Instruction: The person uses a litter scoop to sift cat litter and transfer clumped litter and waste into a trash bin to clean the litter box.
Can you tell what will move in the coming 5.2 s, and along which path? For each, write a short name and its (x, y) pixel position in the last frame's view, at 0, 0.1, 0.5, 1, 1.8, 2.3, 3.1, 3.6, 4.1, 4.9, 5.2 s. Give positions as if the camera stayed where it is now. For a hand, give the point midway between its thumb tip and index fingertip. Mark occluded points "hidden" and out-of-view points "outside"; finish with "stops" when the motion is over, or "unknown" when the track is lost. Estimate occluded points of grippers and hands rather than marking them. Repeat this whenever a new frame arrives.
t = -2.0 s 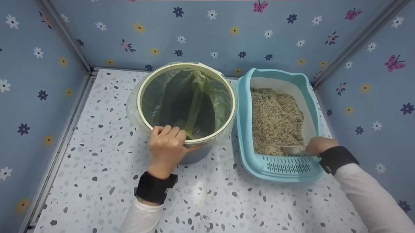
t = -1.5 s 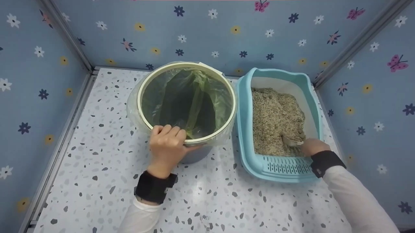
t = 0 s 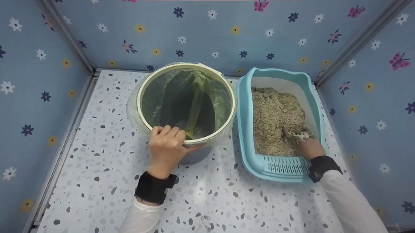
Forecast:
white slotted litter scoop: (297, 133) (296, 131) (294, 119) (297, 115) (303, 104) (298, 105) (297, 105) (290, 111) (288, 111) (290, 114) (291, 114)

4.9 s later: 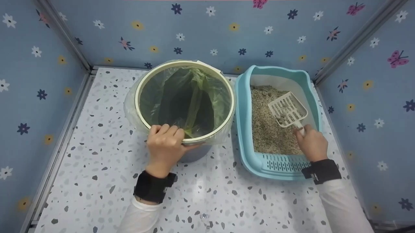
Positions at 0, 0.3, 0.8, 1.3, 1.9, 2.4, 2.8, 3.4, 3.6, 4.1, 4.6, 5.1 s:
white slotted litter scoop: (289, 112) (290, 112) (293, 108) (288, 99) (251, 84) (225, 73) (207, 83) (202, 91) (207, 85) (238, 87) (279, 90) (297, 109)
left hand: (187, 141) (187, 140) (187, 140) (187, 140) (187, 141) (187, 140) (187, 140) (187, 139) (187, 139) (189, 140) (207, 146) (249, 168)
right hand: (294, 128) (292, 128) (293, 124) (292, 116) (264, 101) (243, 88) (235, 89) (234, 86) (242, 85) (267, 95) (296, 108) (304, 128)

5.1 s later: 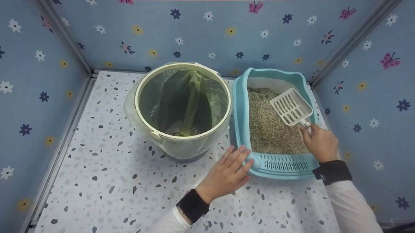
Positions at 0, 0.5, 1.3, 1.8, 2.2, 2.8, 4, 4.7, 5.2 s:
white slotted litter scoop: (292, 109) (296, 120) (290, 126) (291, 127) (290, 129) (286, 134) (291, 109) (292, 106) (294, 107)
left hand: (246, 166) (263, 176) (265, 165) (265, 163) (261, 162) (251, 164) (258, 167) (264, 169) (259, 168)
right hand: (300, 127) (301, 134) (303, 142) (303, 142) (301, 144) (294, 152) (304, 126) (304, 122) (304, 126)

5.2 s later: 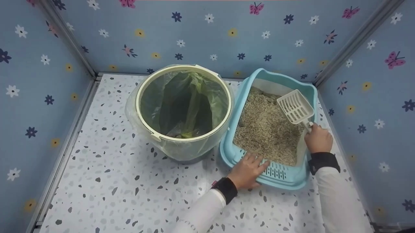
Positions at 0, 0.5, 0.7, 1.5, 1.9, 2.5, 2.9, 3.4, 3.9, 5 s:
white slotted litter scoop: (296, 108) (300, 112) (302, 113) (300, 110) (302, 106) (305, 105) (309, 107) (311, 112) (311, 116) (315, 109)
left hand: (261, 170) (255, 169) (252, 169) (257, 173) (269, 179) (266, 174) (261, 175) (252, 173) (242, 169) (265, 178)
right hand: (307, 127) (308, 133) (308, 136) (309, 128) (309, 122) (312, 124) (314, 129) (313, 137) (311, 142) (318, 133)

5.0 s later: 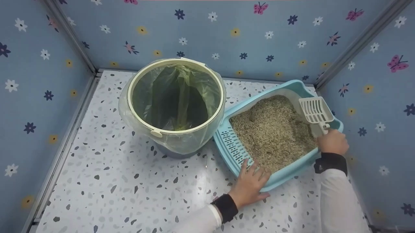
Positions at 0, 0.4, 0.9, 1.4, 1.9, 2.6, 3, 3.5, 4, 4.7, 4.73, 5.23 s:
white slotted litter scoop: (317, 111) (319, 111) (321, 115) (321, 119) (316, 121) (315, 122) (315, 123) (314, 124) (313, 125) (311, 130) (312, 130) (311, 134)
left hand: (265, 179) (262, 180) (255, 176) (246, 171) (240, 169) (257, 163) (255, 165) (251, 163) (249, 166) (149, 140) (143, 136) (119, 104)
right hand: (319, 135) (319, 135) (320, 139) (319, 146) (316, 148) (316, 148) (315, 148) (312, 150) (312, 150) (312, 142) (313, 142) (321, 137)

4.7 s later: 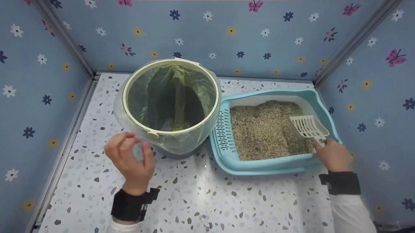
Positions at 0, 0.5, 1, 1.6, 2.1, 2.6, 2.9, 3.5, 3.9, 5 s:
white slotted litter scoop: (310, 127) (309, 131) (305, 143) (302, 136) (301, 134) (300, 132) (302, 118) (300, 107) (300, 103) (288, 103)
left hand: (138, 138) (116, 107) (123, 104) stops
right hand: (312, 139) (319, 134) (315, 141) (308, 139) unknown

